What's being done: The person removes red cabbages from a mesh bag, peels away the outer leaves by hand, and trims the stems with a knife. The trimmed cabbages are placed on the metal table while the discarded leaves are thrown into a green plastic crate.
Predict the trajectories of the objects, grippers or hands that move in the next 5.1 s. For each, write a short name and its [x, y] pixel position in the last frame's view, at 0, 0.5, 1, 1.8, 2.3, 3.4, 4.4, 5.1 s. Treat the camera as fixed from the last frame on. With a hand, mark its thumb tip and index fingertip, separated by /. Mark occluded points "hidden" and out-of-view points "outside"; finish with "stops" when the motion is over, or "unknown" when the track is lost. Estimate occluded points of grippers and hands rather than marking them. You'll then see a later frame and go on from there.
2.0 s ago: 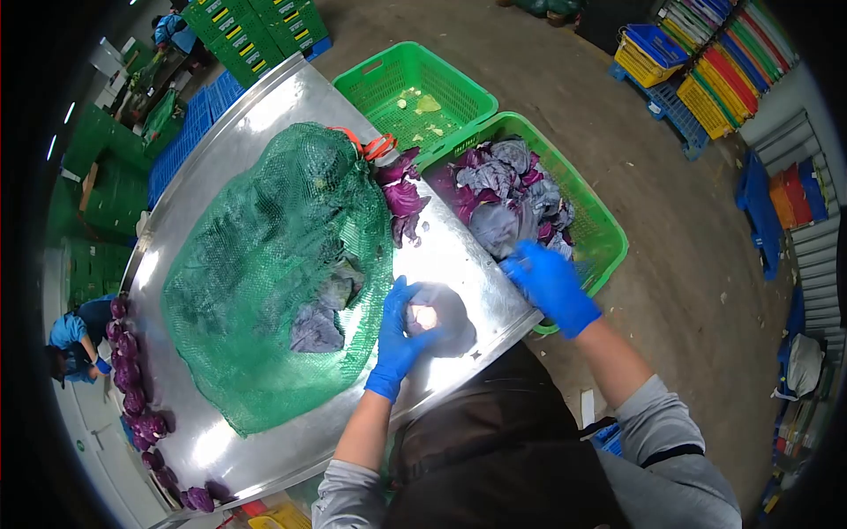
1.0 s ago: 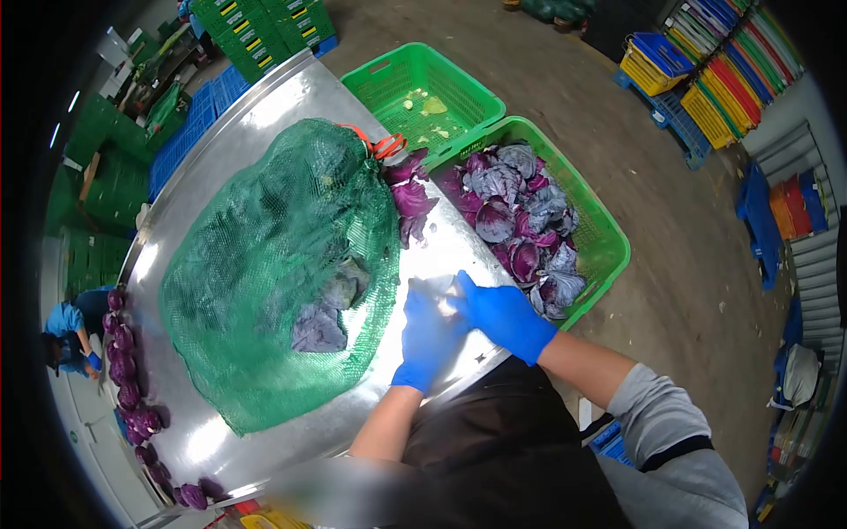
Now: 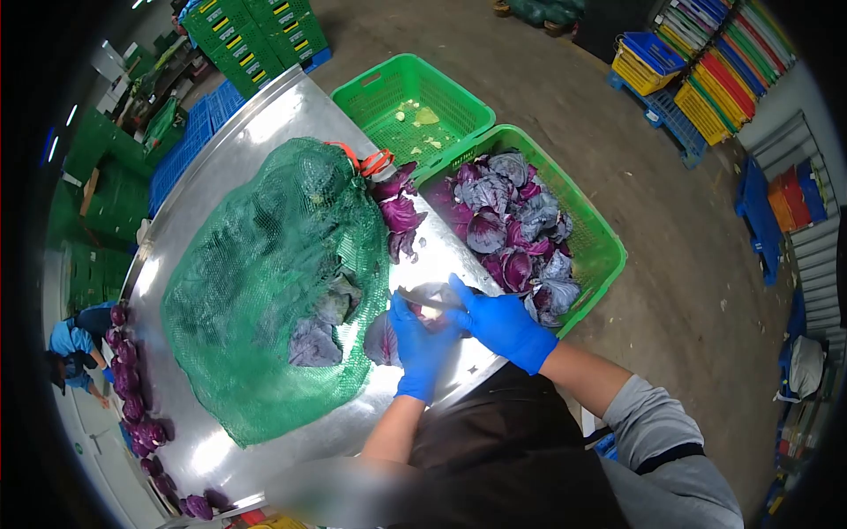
knife: [426, 302] [456, 272] [459, 301] [510, 285] [452, 291] [427, 292] [498, 258] [415, 318]
red cabbage: [430, 312] [434, 313] [435, 327] [419, 314] [436, 317] [436, 328] [410, 329] [430, 338]
left hand: [459, 318]/[410, 288] [462, 335]/[397, 299] [460, 352]/[397, 312] [443, 340]/[390, 300] [462, 332]/[410, 295] [461, 355]/[403, 310] [424, 363]/[389, 308] [456, 348]/[403, 315]
right hand: [453, 319]/[453, 276] [443, 276]/[449, 275] [450, 313]/[447, 303] [502, 294]/[509, 283] [461, 316]/[473, 261] [444, 325]/[452, 304] [505, 279]/[514, 262] [437, 323]/[438, 298]

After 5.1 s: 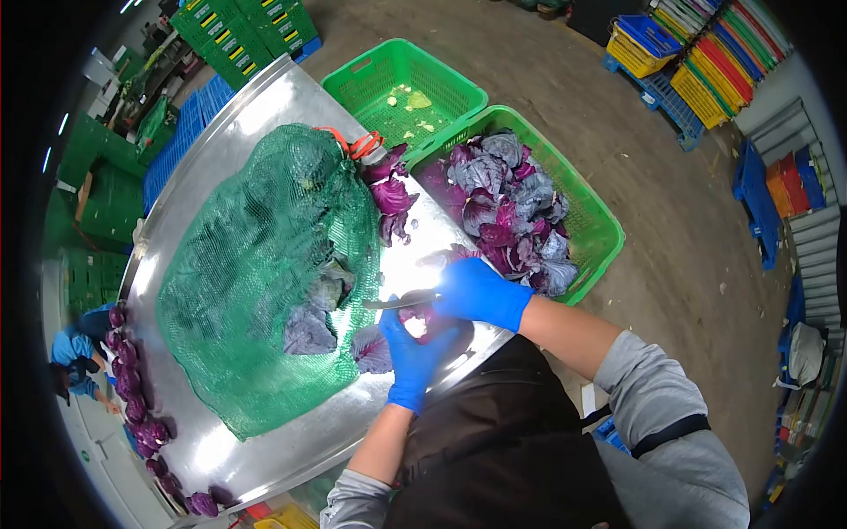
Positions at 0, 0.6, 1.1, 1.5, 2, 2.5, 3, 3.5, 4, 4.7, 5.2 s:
knife: [408, 300] [452, 261] [446, 293] [434, 296] [412, 319] [437, 269] [390, 302] [425, 299] [426, 285] [490, 281] [391, 296]
red cabbage: [423, 321] [382, 320] [380, 338] [382, 329] [411, 313] [418, 325] [405, 321] [406, 318] [396, 326] [384, 325] [397, 339]
left hand: [451, 331]/[395, 298] [338, 333]/[374, 301] [342, 355]/[369, 312] [380, 362]/[354, 306] [438, 321]/[388, 288] [449, 341]/[392, 305] [433, 330]/[385, 306] [439, 327]/[382, 301] [421, 338]/[371, 306] [351, 329]/[372, 306] [433, 341]/[414, 313]
right hand: [430, 305]/[431, 280] [445, 276]/[444, 261] [429, 285]/[421, 282] [423, 338]/[401, 284] [437, 331]/[439, 286] [436, 276]/[425, 272] [414, 324]/[427, 286] [421, 302]/[428, 289] [432, 302]/[424, 282] [487, 299]/[477, 284] [428, 334]/[414, 306]

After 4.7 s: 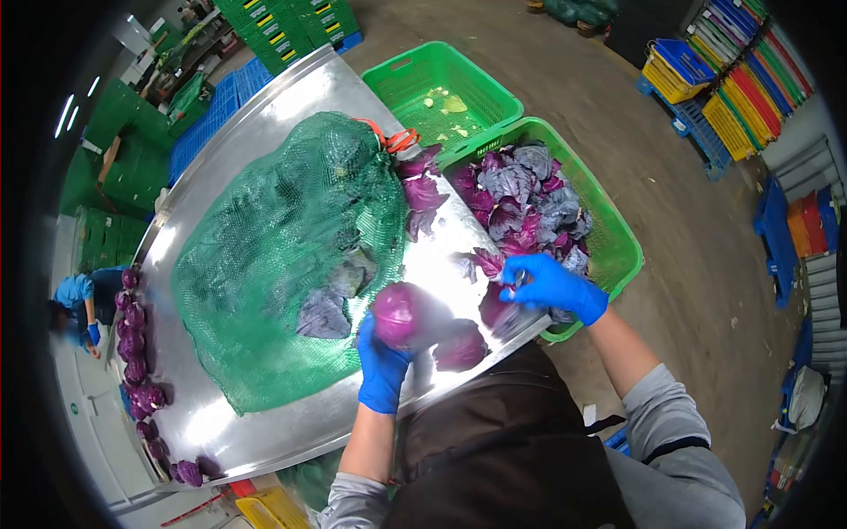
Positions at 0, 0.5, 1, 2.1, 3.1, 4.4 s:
knife: [511, 284] [414, 286] [400, 292] [480, 278] [469, 259] [502, 238]
red cabbage: [402, 316] [419, 332] [421, 343] [377, 320] [367, 343] [405, 321]
purple cabbage leaf: [461, 346] [461, 346] [461, 346] [461, 346] [488, 250] hidden
left hand: [369, 316]/[392, 297] [450, 335]/[434, 306] [450, 340]/[443, 307] [379, 311]/[412, 292] [327, 344]/[366, 313] [444, 338]/[391, 300]
right hand: [506, 301]/[498, 286] [446, 327]/[436, 299] [444, 340]/[425, 296] [490, 295]/[491, 283] [460, 291]/[461, 285] [492, 257]/[509, 235]

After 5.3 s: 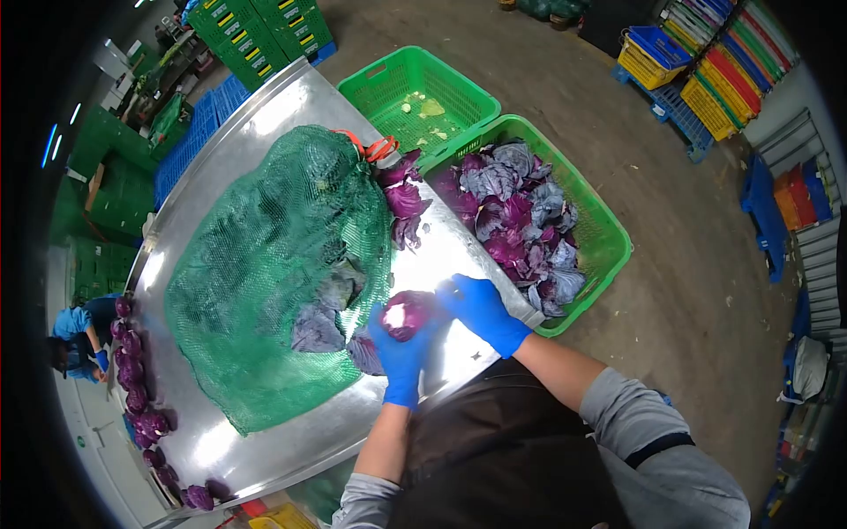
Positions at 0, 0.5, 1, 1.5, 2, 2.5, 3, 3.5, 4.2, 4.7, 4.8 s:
knife: [450, 290] [388, 293] [448, 271] [456, 306] [417, 325] [465, 271] [469, 279] [467, 271] [464, 269] stops
red cabbage: [408, 319] [404, 321] [391, 328] [371, 338] [307, 385] [161, 429] [161, 429] hidden hidden hidden hidden
red cabbage: hidden hidden hidden hidden hidden hidden hidden hidden [312, 222] [307, 256] [296, 267]
green mesh bag: [279, 274] [279, 274] [279, 274] [279, 274] [279, 274] [279, 274] [267, 255] [275, 241] [271, 249] [277, 268] [277, 268]
left hand: [431, 323]/[385, 304] [381, 335]/[393, 306] [345, 337]/[381, 308] [354, 343]/[375, 311] [295, 387]/[319, 359] [236, 382]/[244, 365] [308, 210]/[303, 209] [344, 162]/[341, 151] [334, 210]/[327, 191] [327, 269]/[277, 250] [322, 284]/[271, 265]
right hand: [441, 297]/[441, 292] [433, 331]/[406, 280] [451, 308]/[432, 265] [456, 323]/[444, 300] [405, 340]/[407, 337] [460, 288]/[458, 295] stops

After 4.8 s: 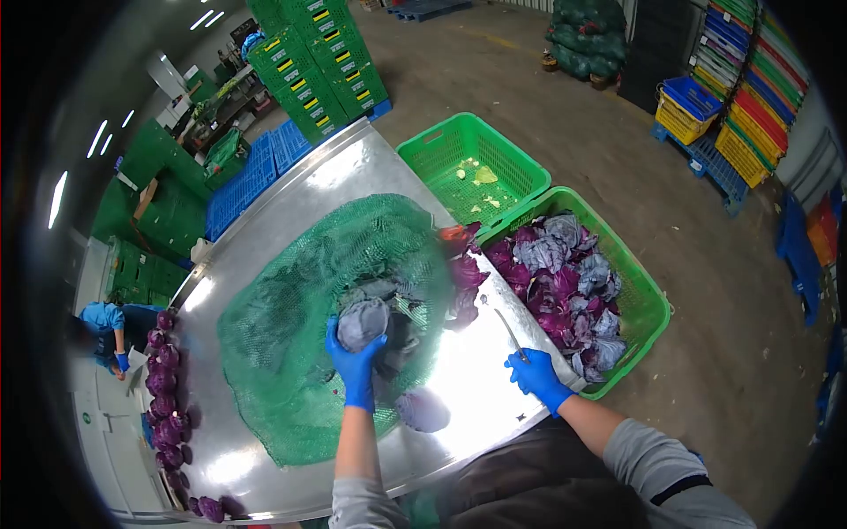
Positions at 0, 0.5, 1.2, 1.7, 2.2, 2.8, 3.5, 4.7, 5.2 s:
knife: [512, 339] [527, 371] [509, 371] [506, 369] [503, 359] [570, 295] [548, 307] [486, 360] [561, 308]
red cabbage: [363, 325] [481, 376] [471, 365] [472, 369] [474, 374] [464, 381] [490, 367] [506, 376] [467, 380]
left hand: [387, 343]/[338, 320] [503, 405]/[463, 366] [504, 388]/[452, 358] [506, 389]/[454, 363] [486, 375]/[451, 361] [455, 390]/[436, 366] [512, 366]/[484, 345] [527, 393]/[490, 345] [441, 381]/[458, 364]
right hand: [511, 358]/[509, 366] [528, 377]/[526, 373] [508, 377]/[513, 378] [508, 376]/[512, 370] [514, 372]/[502, 338] [569, 314]/[578, 292] [543, 324]/[553, 300] [508, 372]/[506, 353] [549, 334]/[549, 344]

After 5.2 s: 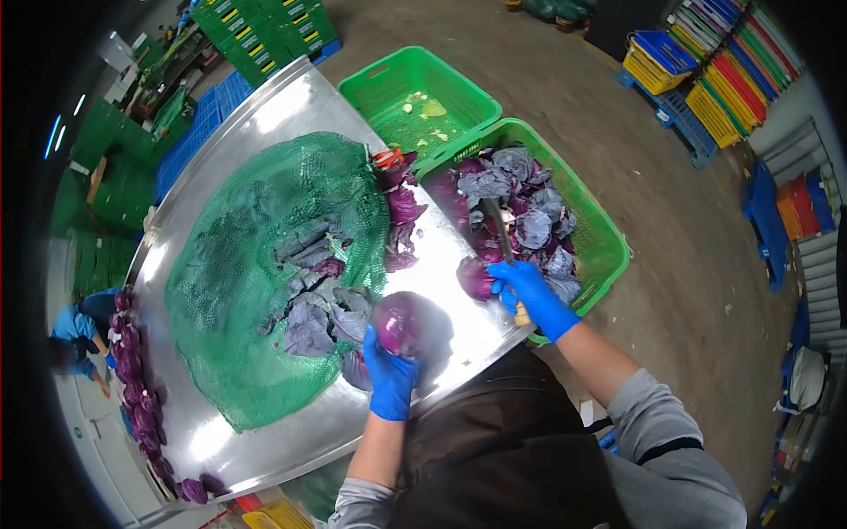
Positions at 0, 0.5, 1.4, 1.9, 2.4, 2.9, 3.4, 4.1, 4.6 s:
knife: [503, 242] [435, 304] [440, 322] [477, 248] [455, 262] [456, 262] [454, 260] [457, 307] [449, 294]
red cabbage: [401, 324] [398, 324] [342, 361] [173, 404] hidden hidden hidden hidden hidden
red cabbage: hidden hidden hidden hidden [271, 201] [277, 244] [296, 236] [412, 317] [418, 298]
green mesh bag: [273, 272] [273, 272] [273, 272] [273, 272] [264, 260] [263, 255] [268, 266] [275, 263] [275, 263]
outer cabbage leaf: hidden hidden [403, 368] [458, 244] hidden hidden hidden hidden hidden
left hand: [372, 327]/[391, 306] [368, 329]/[403, 309] [313, 375]/[326, 342] [190, 405]/[194, 385] [281, 202]/[273, 190] [303, 239]/[285, 222] [304, 246]/[299, 236] [440, 345]/[384, 297] [446, 311]/[393, 274]
right hand: [490, 271]/[491, 283] [422, 327]/[412, 276] [434, 332]/[429, 342] [462, 256]/[459, 250] [454, 257]/[455, 258] [443, 266]/[447, 271] [443, 266]/[449, 272] [446, 316]/[447, 304] [458, 312]/[464, 306]

